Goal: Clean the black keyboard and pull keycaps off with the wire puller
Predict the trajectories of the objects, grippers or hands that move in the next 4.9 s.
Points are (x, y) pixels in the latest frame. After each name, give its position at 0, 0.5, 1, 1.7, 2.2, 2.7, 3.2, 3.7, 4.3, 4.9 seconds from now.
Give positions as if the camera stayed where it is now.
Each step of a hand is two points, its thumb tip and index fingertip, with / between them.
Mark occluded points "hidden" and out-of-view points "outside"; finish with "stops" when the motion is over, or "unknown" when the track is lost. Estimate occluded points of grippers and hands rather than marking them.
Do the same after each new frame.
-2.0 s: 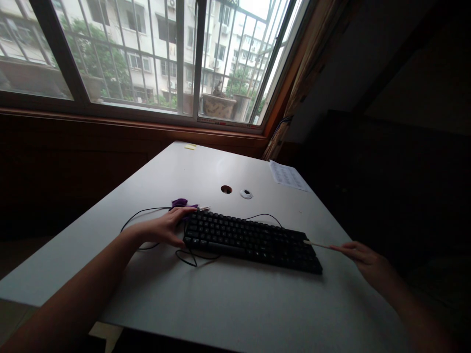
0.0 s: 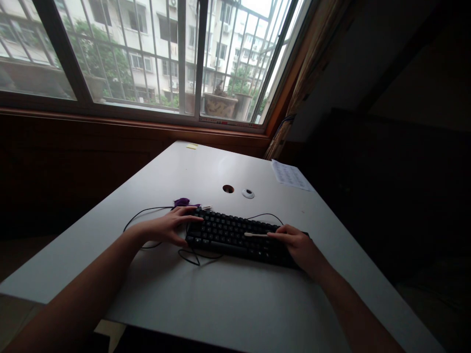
pale toothbrush: (265, 235) (316, 249) (351, 251) (206, 229) (226, 233) (269, 242) (316, 253) (352, 263) (237, 232) (222, 238)
right hand: (285, 241)/(268, 235) (330, 256)/(321, 249) (372, 257)/(357, 257) (227, 234)/(209, 229) (251, 238)/(229, 233) (295, 249)/(272, 242) (334, 261)/(321, 254) (369, 272)/(362, 268) (255, 239)/(240, 233) (247, 243)/(226, 238)

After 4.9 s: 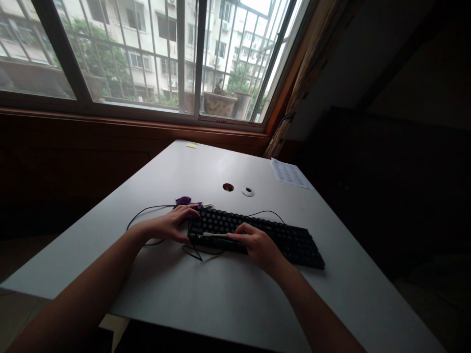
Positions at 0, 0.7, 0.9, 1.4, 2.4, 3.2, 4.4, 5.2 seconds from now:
pale toothbrush: (223, 235) (295, 252) (312, 255) (348, 265) (353, 268) (213, 250) (352, 274) (235, 236)
left hand: (188, 242)/(200, 218) (188, 242)/(200, 218) (189, 242)/(200, 218) (188, 242)/(200, 218) (188, 242)/(200, 218) (192, 229)/(200, 217) (191, 242)/(201, 217) (191, 240)/(201, 216)
right hand: (247, 240)/(227, 235) (323, 260)/(301, 252) (334, 265)/(318, 257) (369, 277)/(360, 270) (372, 273)/(363, 272) (235, 257)/(216, 246) (375, 295)/(361, 280) (258, 244)/(240, 236)

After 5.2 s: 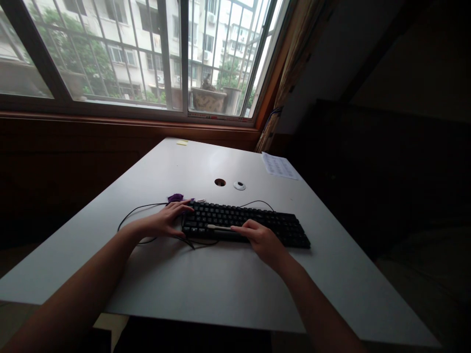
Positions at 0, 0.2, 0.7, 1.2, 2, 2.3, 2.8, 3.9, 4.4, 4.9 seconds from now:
pale toothbrush: (227, 228) (227, 230) (267, 233) (304, 238) (309, 237) (308, 246) (348, 254) (321, 245) (307, 240) (269, 232)
right hand: (249, 234)/(232, 228) (249, 233)/(231, 229) (290, 237)/(270, 232) (327, 246)/(309, 239) (328, 244)/(316, 239) (322, 251)/(312, 248) (366, 266)/(355, 258) (337, 253)/(324, 246) (326, 245)/(314, 241) unknown

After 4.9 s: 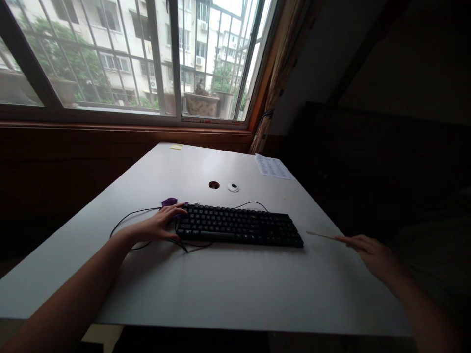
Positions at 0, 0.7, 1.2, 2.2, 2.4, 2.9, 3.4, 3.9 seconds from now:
pale toothbrush: (264, 232) (207, 223) (208, 224) (265, 228) (286, 228) (216, 228) (216, 230) (256, 232)

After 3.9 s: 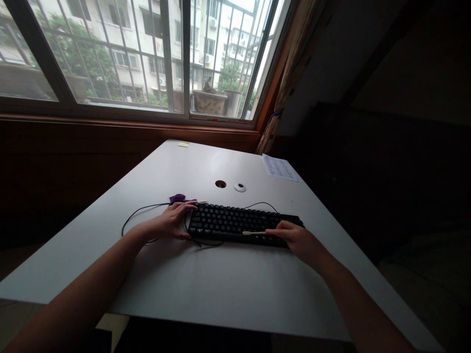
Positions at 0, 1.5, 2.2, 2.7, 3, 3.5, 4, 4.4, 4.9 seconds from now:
black wired keyboard: (250, 226) (249, 225) (248, 226) (244, 225) (242, 225) stops
pale toothbrush: (263, 233) (215, 239) (293, 251) (298, 236) (300, 228) (236, 222) (205, 220) (229, 225) (283, 233)
right hand: (284, 235)/(265, 231) (238, 247)/(219, 237) (316, 266)/(300, 252) unknown

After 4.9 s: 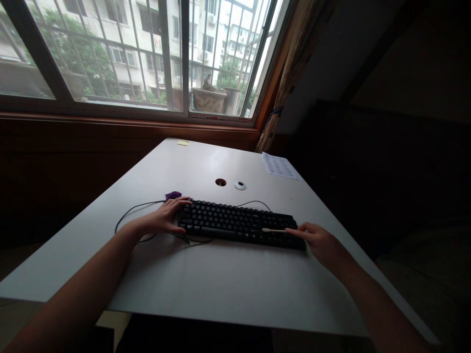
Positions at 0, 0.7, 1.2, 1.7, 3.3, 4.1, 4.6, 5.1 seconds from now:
pale toothbrush: (283, 230) (202, 224) (219, 227) (271, 235) (311, 245) (333, 242) (301, 235) (320, 238)
right hand: (303, 237)/(282, 231) (224, 228)/(207, 224) (241, 231)/(223, 227) (294, 244)/(275, 236) (328, 257)/(318, 248) (349, 249)/(340, 244) (317, 239)/(306, 236) (337, 243)/(327, 240)

